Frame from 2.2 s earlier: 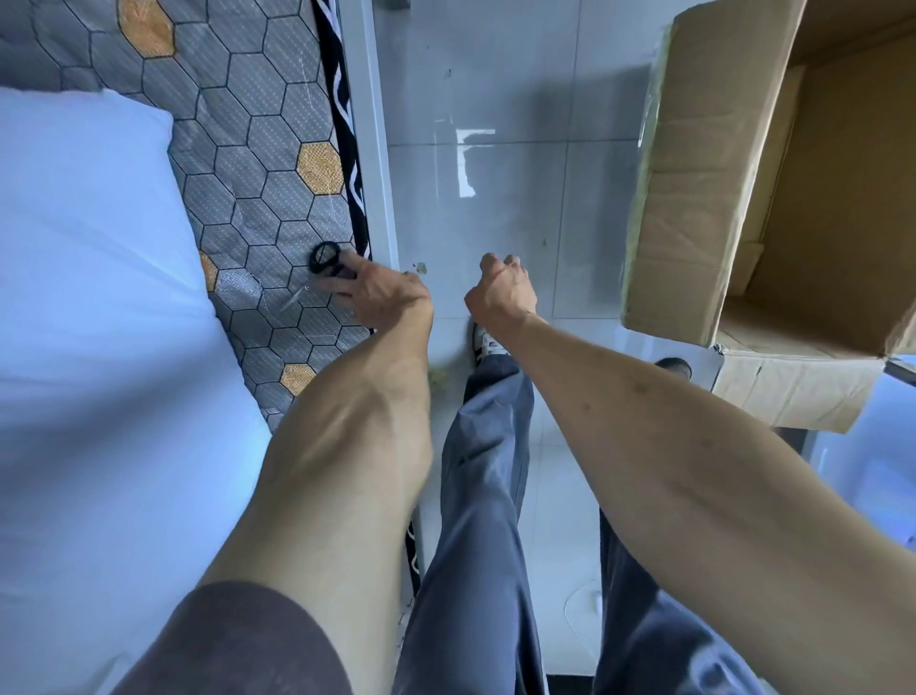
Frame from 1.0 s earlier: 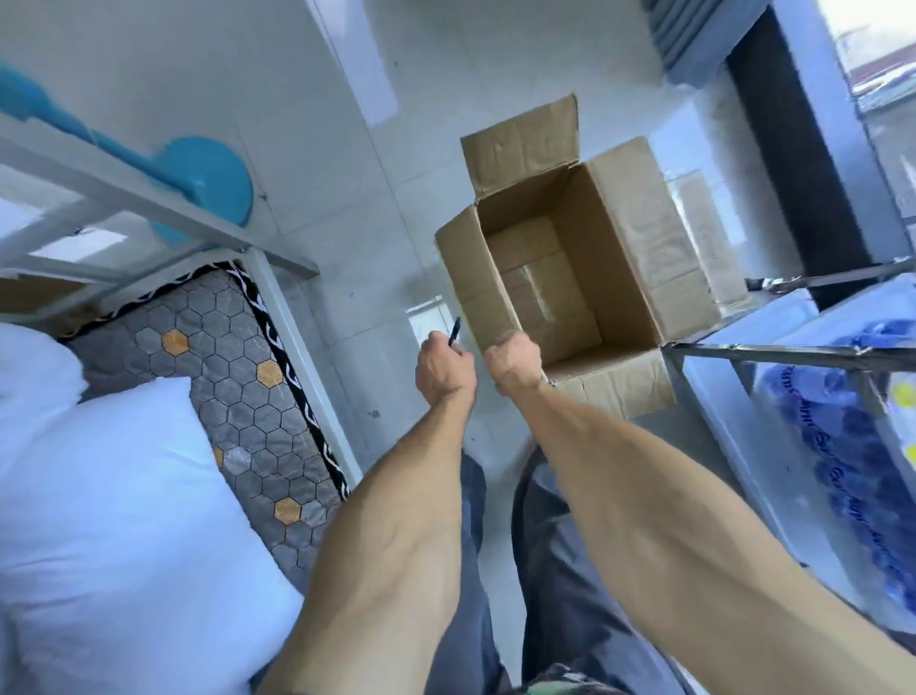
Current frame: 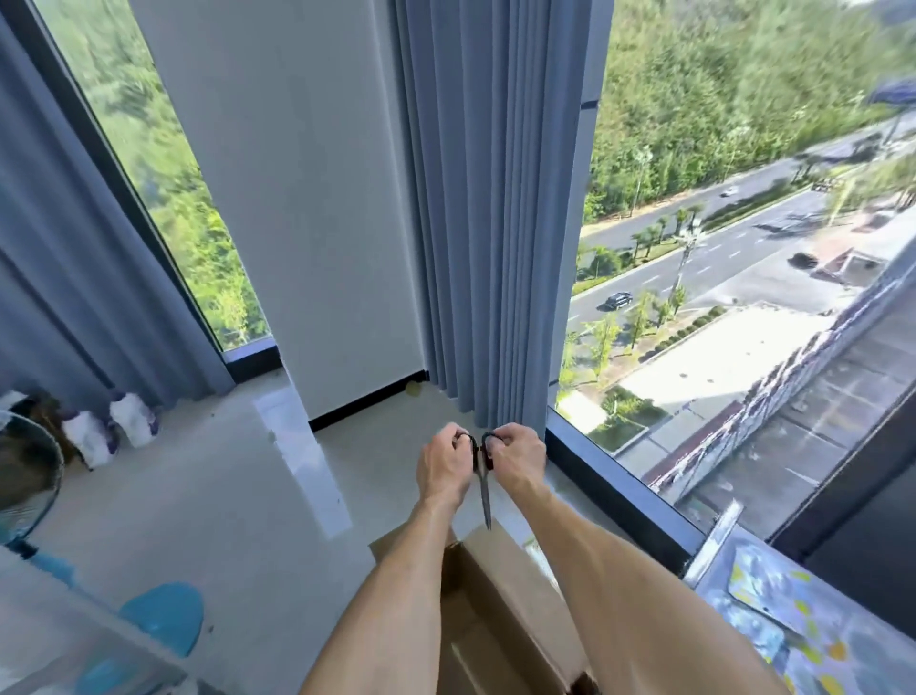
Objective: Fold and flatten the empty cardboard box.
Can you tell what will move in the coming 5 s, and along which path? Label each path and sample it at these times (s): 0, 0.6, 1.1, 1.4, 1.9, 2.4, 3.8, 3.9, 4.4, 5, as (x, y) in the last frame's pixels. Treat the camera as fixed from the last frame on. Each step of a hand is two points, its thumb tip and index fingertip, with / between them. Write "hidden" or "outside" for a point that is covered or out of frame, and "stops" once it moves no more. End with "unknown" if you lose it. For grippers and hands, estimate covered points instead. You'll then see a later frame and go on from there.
black-handled scissors: (482, 470) (446, 459) (439, 465) (455, 487) (464, 549) (488, 502) (460, 611) (455, 617) (430, 651) (410, 644)
large empty cardboard detergent box: (494, 616) (494, 616) (494, 616) (494, 616) (494, 616) (494, 616) (494, 616) (494, 616) (471, 645) (462, 654)
left hand: (460, 437)/(469, 447) (427, 425)/(435, 434) (432, 450)/(440, 453) (424, 451)/(429, 456) (418, 520)/(422, 513) (441, 476)/(451, 469) (432, 586)/(437, 588) (430, 596)/(435, 598) (396, 642)/(406, 641) (395, 641)/(395, 640)
right hand: (492, 440)/(486, 439) (472, 437)/(467, 435) (438, 483)/(437, 482) (450, 498)/(447, 501) (455, 564)/(458, 565) (482, 516)/(481, 516) (455, 627)/(458, 628) (449, 633)/(452, 635) (423, 664)/(424, 671) (406, 664)/(411, 661)

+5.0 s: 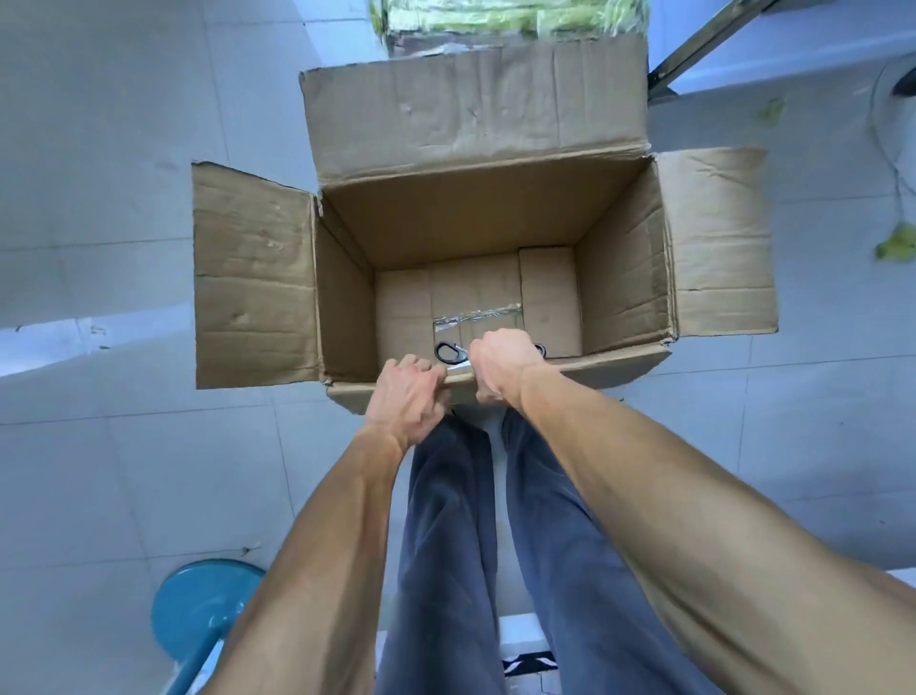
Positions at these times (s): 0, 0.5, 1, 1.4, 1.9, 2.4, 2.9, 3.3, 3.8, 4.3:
black-handled scissors: (461, 358) (454, 256) (507, 330) (506, 339) (522, 349) (534, 330) (536, 334) (519, 334) (515, 333) (529, 321)
large empty cardboard detergent box: (484, 265) hidden (422, 305) (427, 304) (420, 283) (422, 278) (426, 289) (403, 281) (389, 274) (367, 277)
left hand: (445, 383)/(438, 379) (380, 334)/(373, 314) (391, 391)/(385, 391) (392, 405)/(356, 400) (375, 383)/(325, 389) (360, 379)/(290, 376) (359, 385)/(296, 388) (355, 379)/(298, 380) (348, 373)/(273, 361) (304, 337)/(249, 352)
right hand: (486, 378)/(489, 369) (492, 299)/(480, 279) (512, 339)/(519, 353) (520, 355)/(524, 357) (526, 356)/(558, 354) (528, 331)/(543, 345) (529, 336)/(542, 349) (518, 344)/(536, 354) (513, 343)/(529, 358) (533, 341)/(544, 358)

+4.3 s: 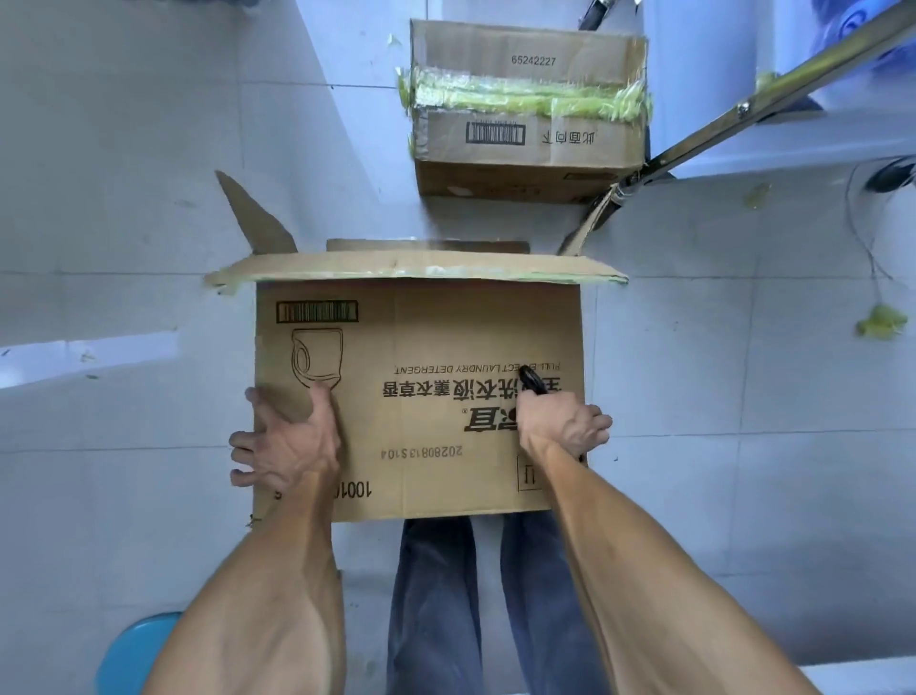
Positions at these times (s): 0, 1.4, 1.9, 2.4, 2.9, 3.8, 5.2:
black-handled scissors: (535, 383) (480, 345) (503, 277) (497, 299) (481, 323) (450, 370) (287, 396)
large empty cardboard detergent box: (419, 373) (463, 336) (471, 314) (462, 321) (442, 365) (444, 381) (409, 433)
left hand: (311, 387)/(252, 398) (428, 371)/(400, 295) (385, 319)/(326, 274) (371, 356)/(382, 393) (370, 468)/(386, 489) (396, 441)/(392, 471) (336, 426)/(293, 415)
right hand: (540, 403)/(548, 420) (491, 372)/(515, 304) (527, 306)/(539, 250) (526, 319)/(523, 277) (512, 343)/(500, 321) (436, 395)/(463, 377) (309, 405)/(321, 395)

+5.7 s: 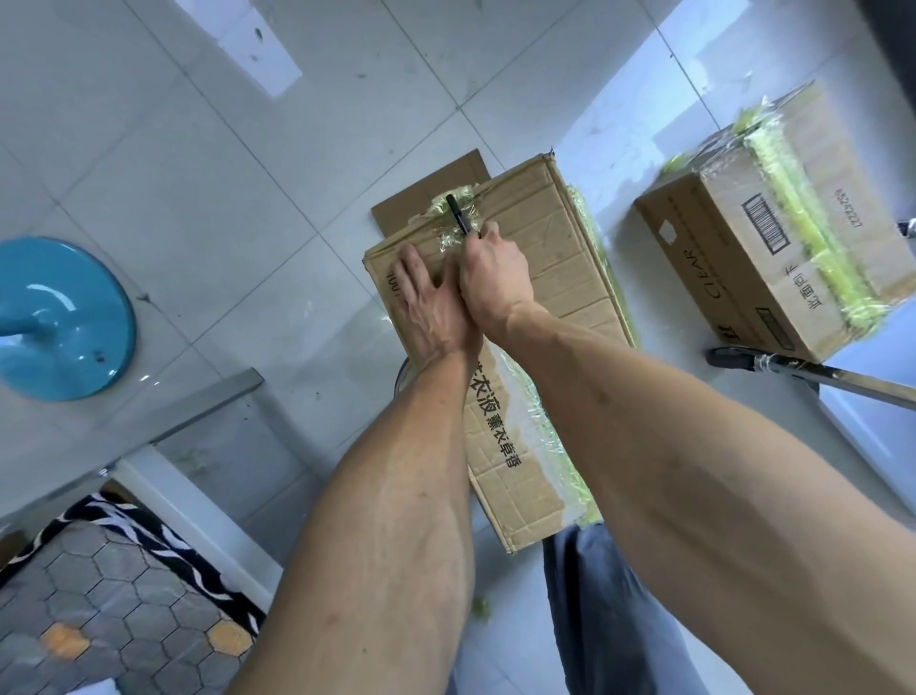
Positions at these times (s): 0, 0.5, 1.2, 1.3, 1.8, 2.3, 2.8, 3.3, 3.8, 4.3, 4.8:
black-handled scissors: (461, 221) (489, 286) hidden hidden hidden hidden hidden hidden hidden hidden (610, 468)
large empty cardboard detergent box: (504, 351) (507, 348) (522, 347) (524, 356) (519, 364) (529, 387) (563, 395) (574, 387) (571, 382) (567, 368) (560, 362)
left hand: (452, 286)/(451, 247) (462, 309)/(447, 254) (503, 430)/(461, 394) (501, 433)/(462, 401) (506, 498)/(475, 520) (506, 497)/(482, 522) (530, 496)/(502, 517) (546, 499)/(515, 511) (549, 499)/(516, 507) (543, 498)/(512, 503) (542, 498)/(509, 504)
right hand: (471, 249)/(473, 257) (503, 319)/(504, 314) (564, 443)/(556, 441) (586, 471)/(575, 474) (566, 493)/(571, 491) (593, 505)/(581, 501) (613, 526)/(606, 514) (627, 495)/(617, 502) (629, 480)/(626, 469) (608, 438)/(598, 442) (630, 507)/(623, 503)

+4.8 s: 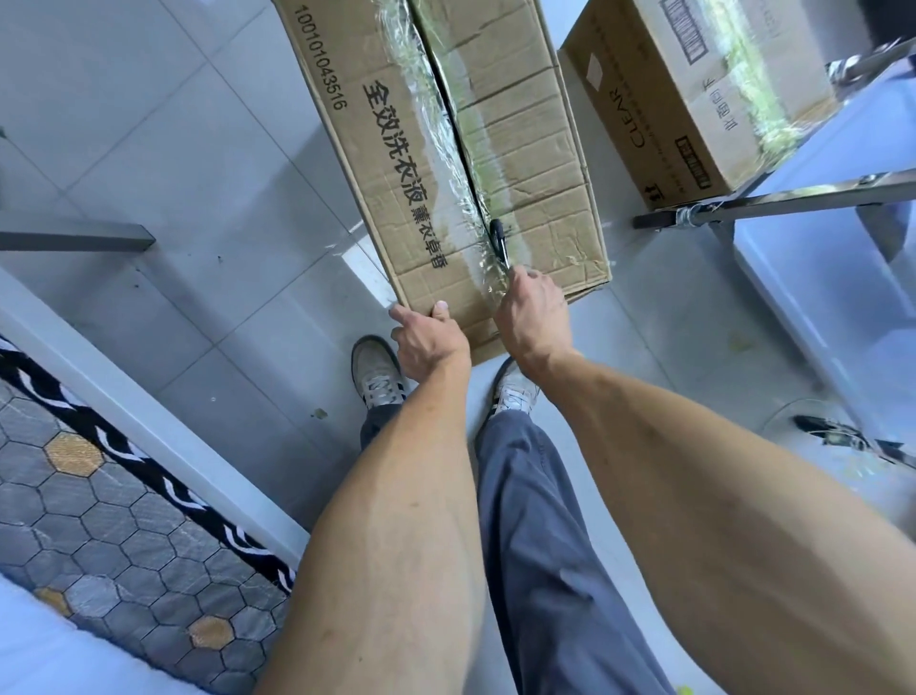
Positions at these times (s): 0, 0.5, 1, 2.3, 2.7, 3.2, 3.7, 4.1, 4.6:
black-handled scissors: (501, 249) (518, 295) (541, 304) (577, 297) (589, 318) (593, 324) (566, 337) (554, 307) (538, 291)
large empty cardboard detergent box: (451, 136) (464, 156) (473, 150) (499, 137) (499, 137) (511, 131) (499, 139) (492, 108) (469, 106)
left hand: (436, 303)/(403, 316) (439, 305)/(410, 317) (444, 307)/(411, 314) (520, 291)/(540, 291) (553, 302)/(554, 313) (552, 251)/(554, 241) (556, 198)/(519, 192) (546, 109)/(508, 147) (510, 147)/(508, 172)
right hand: (520, 290)/(516, 292) (527, 328)/(525, 330) (541, 345)/(537, 344) (578, 320)/(576, 326) (575, 326)/(587, 329) (575, 328)/(590, 332) (546, 340)/(559, 348) (526, 310)/(550, 321) (511, 302)/(526, 305)

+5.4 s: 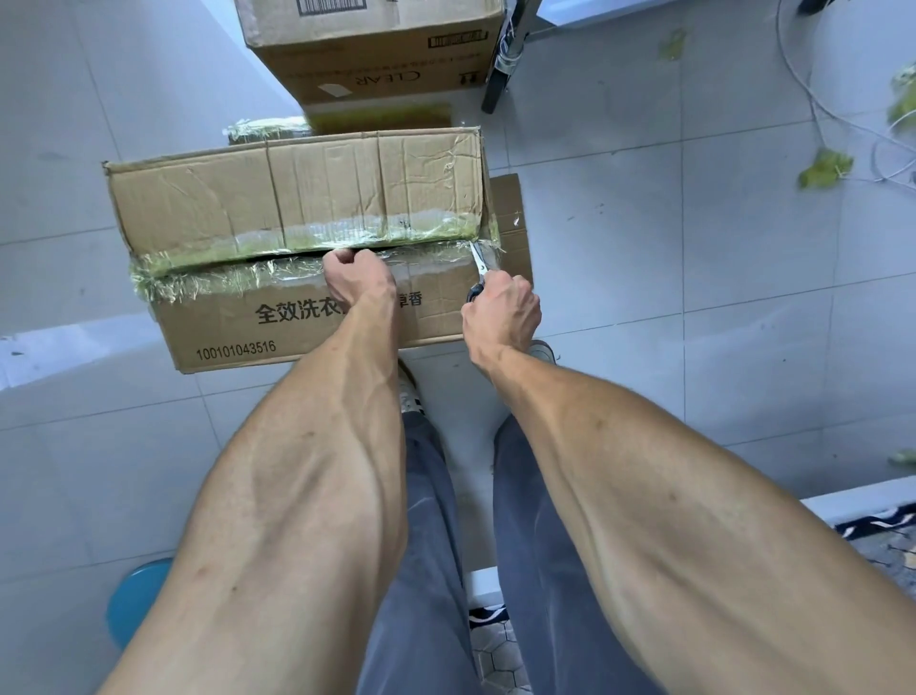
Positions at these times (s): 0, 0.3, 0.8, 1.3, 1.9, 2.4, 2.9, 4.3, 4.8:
black-handled scissors: (482, 269) (486, 254) (490, 239) (492, 245) (497, 270) (496, 261) (507, 297) (536, 304) (517, 326)
large empty cardboard detergent box: (308, 254) (307, 240) (313, 237) (318, 239) (322, 261) (330, 256) (329, 256) (338, 266) (337, 273)
left hand: (361, 277)/(359, 256) (405, 247)/(408, 233) (419, 212)/(407, 217) (422, 232)/(408, 231) (434, 255)/(421, 259) (429, 257)/(419, 257) (424, 263)/(409, 264) (443, 282)/(420, 273) (440, 297)/(420, 285)
right hand: (493, 299)/(486, 291) (485, 278)/(493, 265) (488, 271)/(499, 252) (478, 266)/(502, 251) (501, 290)/(500, 285) (507, 278)/(513, 258) (494, 320)/(516, 310) (529, 334)/(550, 310) (518, 336)/(521, 337)

